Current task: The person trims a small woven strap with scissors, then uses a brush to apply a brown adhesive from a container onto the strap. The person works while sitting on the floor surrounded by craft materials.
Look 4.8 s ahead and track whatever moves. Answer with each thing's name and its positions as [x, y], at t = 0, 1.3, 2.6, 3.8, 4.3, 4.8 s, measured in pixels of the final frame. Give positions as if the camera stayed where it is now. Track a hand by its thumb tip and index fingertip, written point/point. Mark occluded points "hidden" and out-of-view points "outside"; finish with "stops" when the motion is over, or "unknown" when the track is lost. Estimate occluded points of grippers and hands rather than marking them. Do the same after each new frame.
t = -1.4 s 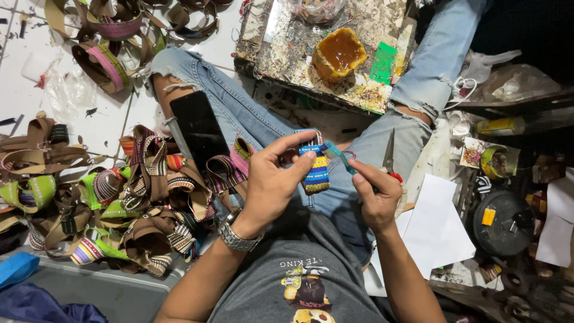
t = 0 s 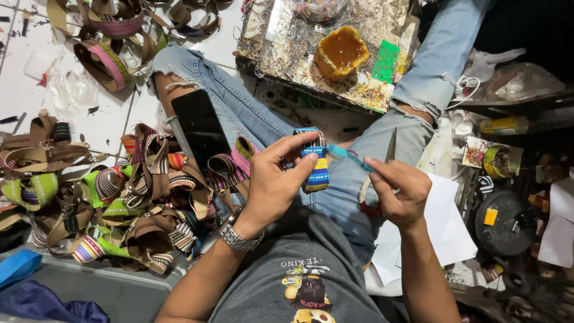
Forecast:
blue and yellow woven strap: [314, 163] [313, 165] [313, 166] [310, 151] [306, 147] [302, 146]
teal toothbrush: [355, 160] [354, 181] [354, 176] [381, 112] [361, 61] [373, 65]
left hand: [315, 155]/[316, 132] [312, 154]/[310, 130] [311, 152]/[309, 129] [314, 155]/[312, 131] [309, 151]/[309, 131] [302, 145]/[304, 128]
right hand: [370, 172]/[366, 160] [371, 188]/[363, 178] [372, 187]/[365, 174] [386, 138]/[366, 135] [371, 78]/[369, 68] [389, 87]/[385, 75]

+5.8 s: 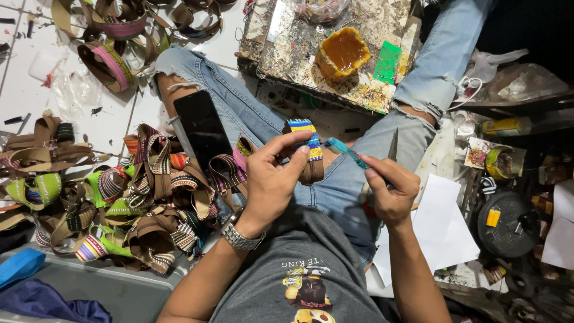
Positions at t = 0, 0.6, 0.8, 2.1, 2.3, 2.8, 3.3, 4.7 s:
blue and yellow woven strap: [307, 147] [309, 150] [310, 150] [313, 152] [313, 153] [313, 154] [313, 154] [324, 170]
teal toothbrush: [353, 157] [354, 163] [358, 169] [359, 162] [358, 168] [358, 177] [358, 171] [388, 144]
left hand: [306, 146]/[309, 127] [309, 150]/[315, 133] [308, 149]/[314, 133] [313, 152]/[320, 137] [313, 153]/[320, 139] [313, 153]/[320, 139] [314, 154]/[322, 138] [319, 186]/[331, 142]
right hand: [367, 168]/[362, 157] [372, 173]/[367, 163] [375, 175]/[369, 165] [380, 172]/[375, 163] [379, 174]/[373, 167] [381, 180]/[374, 173] [379, 177]/[374, 170] [368, 165]/[355, 147]

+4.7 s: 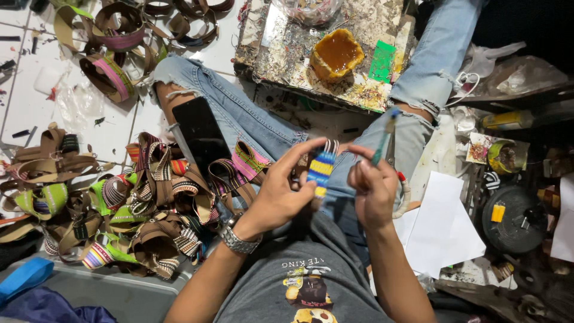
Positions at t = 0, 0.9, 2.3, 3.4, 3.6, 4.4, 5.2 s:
blue and yellow woven strap: [320, 170] [325, 162] [312, 163] [303, 160] [301, 160] [310, 168] [309, 167]
teal toothbrush: [383, 142] [376, 136] [352, 138] [356, 57] [351, 59] [349, 152] [349, 158]
left hand: [314, 186]/[325, 142] [291, 152]/[295, 135] [316, 162]/[310, 137] [304, 150]/[303, 137] [304, 149]/[301, 136] [312, 152]/[304, 134] [312, 153]/[304, 133]
right hand: [364, 164]/[350, 146] [348, 166]/[361, 141] [318, 165]/[344, 130] [372, 74]/[365, 63] [367, 70]/[363, 73] [362, 166]/[360, 153] [366, 166]/[364, 156]

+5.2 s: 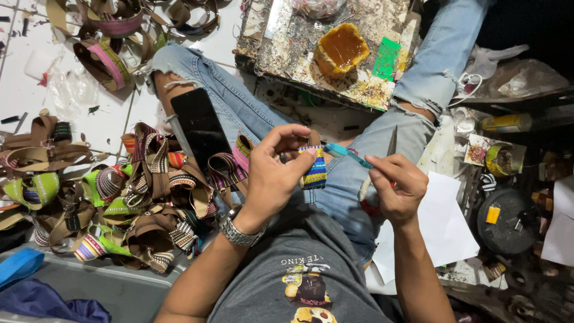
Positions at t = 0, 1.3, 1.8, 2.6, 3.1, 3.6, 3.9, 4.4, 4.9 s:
blue and yellow woven strap: [313, 166] [316, 170] [315, 170] [313, 169] [311, 169] [308, 165] [317, 163] [314, 161] [310, 154]
teal toothbrush: [353, 157] [356, 161] [360, 164] [356, 167] [356, 176] [367, 180] [348, 158] [352, 141] [368, 61]
left hand: [317, 152]/[309, 131] [318, 155]/[312, 132] [317, 155]/[310, 132] [313, 151]/[306, 128] [309, 148]/[301, 126] [304, 145]/[296, 122] [313, 144]/[302, 122] [319, 158]/[310, 131] [314, 152]/[306, 125]
right hand: [370, 166]/[368, 156] [374, 167]/[372, 160] [380, 170]/[375, 163] [373, 173]/[369, 165] [372, 182]/[367, 173] [380, 187]/[367, 175] [327, 186]/[328, 170] [338, 165]/[335, 155] [384, 76]/[383, 72]

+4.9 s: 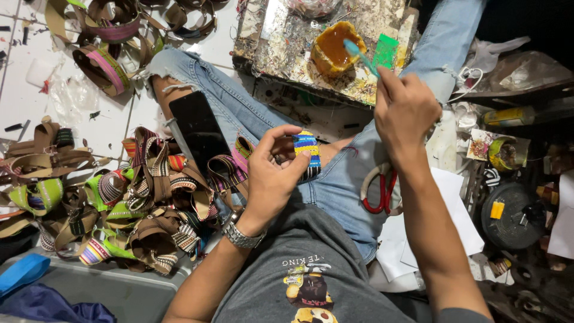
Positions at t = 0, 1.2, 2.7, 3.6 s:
teal toothbrush: [364, 59] [347, 155] [355, 163] [357, 164]
right hand: [381, 74]/[379, 70] [362, 170]/[359, 158] [374, 169]/[369, 161] [375, 172]/[370, 164]

